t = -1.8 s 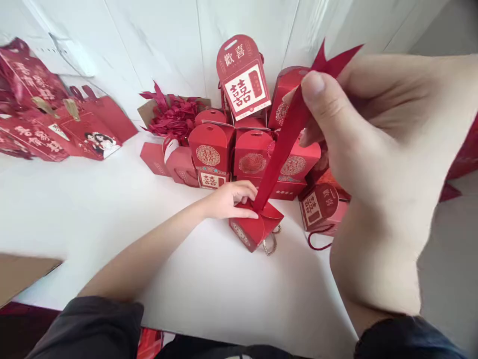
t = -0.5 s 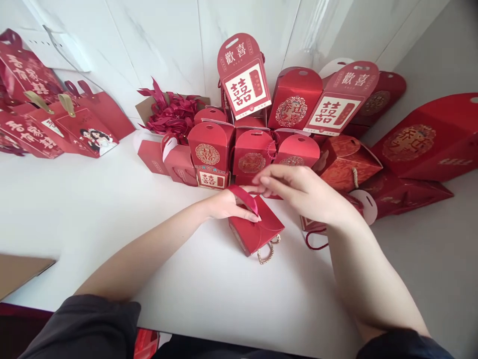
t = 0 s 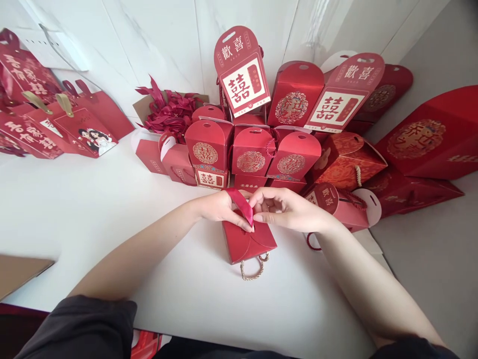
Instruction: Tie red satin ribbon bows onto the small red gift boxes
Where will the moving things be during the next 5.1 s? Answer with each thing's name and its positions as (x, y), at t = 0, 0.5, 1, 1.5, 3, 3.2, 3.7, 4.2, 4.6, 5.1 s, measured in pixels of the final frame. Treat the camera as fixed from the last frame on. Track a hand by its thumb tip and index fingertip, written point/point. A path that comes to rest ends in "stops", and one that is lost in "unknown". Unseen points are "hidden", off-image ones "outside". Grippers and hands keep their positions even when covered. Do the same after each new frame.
small red gift box with gold cord handles: (249, 237) (250, 239) (251, 240) (251, 240) (251, 237) (248, 234) (246, 236) (257, 236) (257, 240) (259, 241)
red satin ribbon: (243, 206) (244, 210) (251, 208) (253, 212) (272, 210) (274, 222) (274, 221) (276, 226) (277, 203) (266, 201)
left hand: (253, 234)/(255, 223) (253, 237)/(257, 230) (254, 237)/(253, 234) (255, 236)/(253, 234) (255, 230)/(258, 227) (250, 228)/(259, 225) (247, 222)/(248, 224) (257, 225)/(259, 227) (263, 227)/(265, 221) unknown
right hand: (255, 219)/(250, 213) (253, 226)/(253, 222) (256, 200)/(257, 202) (253, 202)/(256, 206) (295, 220)/(296, 210) (314, 238)/(301, 219) (324, 243)/(310, 226) (322, 250)/(317, 232) (316, 218)/(312, 203) (291, 202)/(286, 193)

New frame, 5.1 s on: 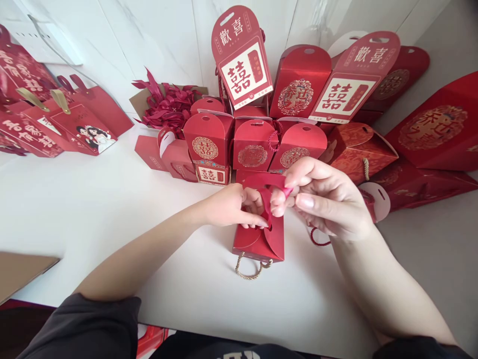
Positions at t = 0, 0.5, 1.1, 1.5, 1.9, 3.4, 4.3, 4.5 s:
small red gift box with gold cord handles: (261, 238) (263, 240) (265, 240) (266, 238) (266, 237) (266, 231) (262, 225) (260, 223)
red satin ribbon: (269, 197) (265, 211) (266, 204) (272, 206) (272, 208) (270, 233) (256, 201) (253, 197)
right hand: (296, 199)/(290, 189) (246, 195)/(228, 182) (274, 192)/(279, 201) (292, 200)/(287, 194) (294, 206)/(288, 187) unknown

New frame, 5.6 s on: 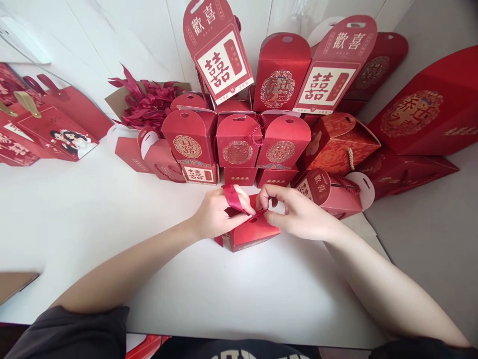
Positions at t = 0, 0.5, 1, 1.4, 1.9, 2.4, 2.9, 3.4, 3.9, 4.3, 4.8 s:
small red gift box with gold cord handles: (252, 224) (251, 225) (250, 224) (250, 225) (250, 227) (248, 227) (248, 226) (248, 229) (246, 231) (249, 241) (240, 234)
red satin ribbon: (243, 206) (251, 207) (260, 206) (252, 214) (249, 217) (246, 218) (244, 218) (246, 223) (242, 224) (247, 231) (238, 222)
left hand: (250, 213)/(253, 216) (247, 209)/(250, 211) (246, 208)/(249, 205) (249, 212)/(248, 212) (236, 210)/(225, 220) (224, 218)/(214, 230) (198, 217)/(189, 225) (233, 229)/(209, 237) (226, 223)/(203, 238) (231, 238)/(220, 256) (219, 221)/(203, 238)
right hand: (269, 217)/(268, 211) (270, 209)/(271, 198) (276, 197)/(280, 207) (258, 215)/(271, 221) (261, 218)/(277, 228) (261, 213)/(279, 223) (263, 212)/(280, 221) (257, 215)/(261, 220) (254, 219)/(260, 221) (252, 216)/(257, 220) (250, 209)/(255, 215)

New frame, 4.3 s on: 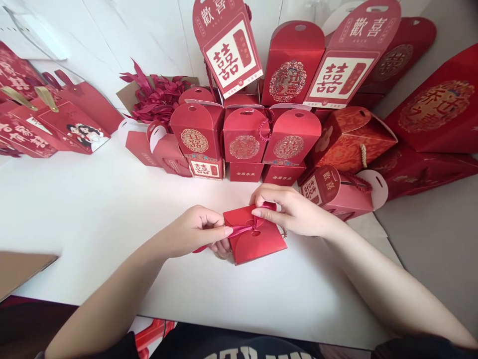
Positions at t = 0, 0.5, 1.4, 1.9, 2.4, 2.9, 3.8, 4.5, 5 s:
small red gift box with gold cord handles: (253, 234) (244, 228) (242, 219) (245, 215) (243, 211) stops
red satin ribbon: (251, 224) (242, 216) (240, 211) (243, 206) (236, 206) (246, 196) stops
left hand: (235, 231)/(224, 248) (223, 214)/(207, 230) (219, 213)/(213, 227) (223, 208)/(217, 219) (218, 217)/(221, 225) (241, 189)/(245, 192) (241, 197)/(245, 200) (244, 192)/(246, 199) (247, 205)/(248, 203)
right hand: (256, 210)/(262, 214) (255, 203)/(260, 209) (255, 201)/(270, 210) (256, 192)/(267, 201) (257, 188)/(267, 197) (257, 189)/(268, 197) (261, 188)/(270, 195) (260, 188)/(275, 198) (258, 199)/(247, 197)

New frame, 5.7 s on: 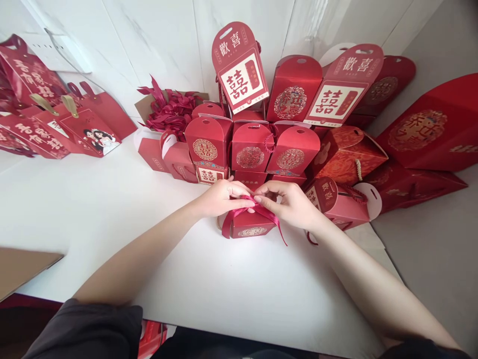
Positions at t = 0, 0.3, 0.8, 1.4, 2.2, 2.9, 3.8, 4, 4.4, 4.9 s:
left hand: (253, 204)/(254, 211) (253, 206)/(252, 210) (254, 206)/(249, 210) (254, 200)/(248, 202) (250, 192)/(244, 197) (253, 193)/(247, 199) (251, 205)/(250, 194) (250, 204)/(254, 193) (241, 179)/(235, 187) (246, 202)/(229, 204)
right hand: (258, 198)/(255, 202) (259, 199)/(254, 205) (260, 203)/(259, 208) (252, 206)/(255, 202) (255, 202)/(256, 202) (254, 202)/(254, 202) (255, 202)/(254, 197) (259, 203)/(256, 195) (273, 188)/(276, 201) (265, 201)/(268, 204)

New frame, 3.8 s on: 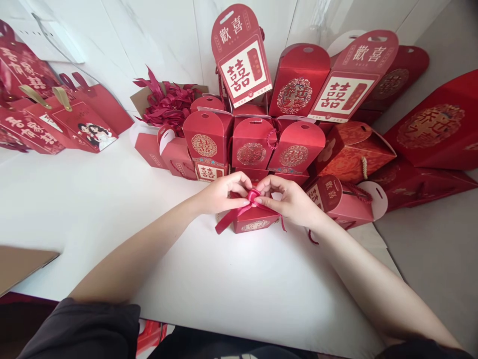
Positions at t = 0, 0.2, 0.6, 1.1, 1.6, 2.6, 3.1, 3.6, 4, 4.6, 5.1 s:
small red gift box with gold cord handles: (255, 211) (255, 212) (251, 206) (252, 212) (250, 215) stops
red satin ribbon: (252, 198) (252, 199) (251, 196) (255, 202) (253, 206) (252, 202) (253, 206) (245, 205) (247, 204) (244, 206) (244, 207)
left hand: (251, 204)/(251, 192) (251, 203)/(255, 191) (241, 177)/(235, 185) (247, 201)/(229, 203) (240, 211)/(221, 211) (250, 209)/(250, 205) (248, 211)/(251, 204) (250, 212)/(250, 207) (253, 205)/(249, 203) (250, 201)/(245, 199) (248, 201)/(243, 201)
right hand: (256, 200)/(255, 196) (260, 202)/(257, 194) (275, 187)/(278, 200) (267, 199)/(270, 203) (266, 197)/(271, 200) (262, 197)/(270, 201) (261, 206)/(249, 205) (256, 206)/(241, 201) (258, 197)/(255, 201) (252, 203)/(253, 201) (255, 203)/(253, 207)

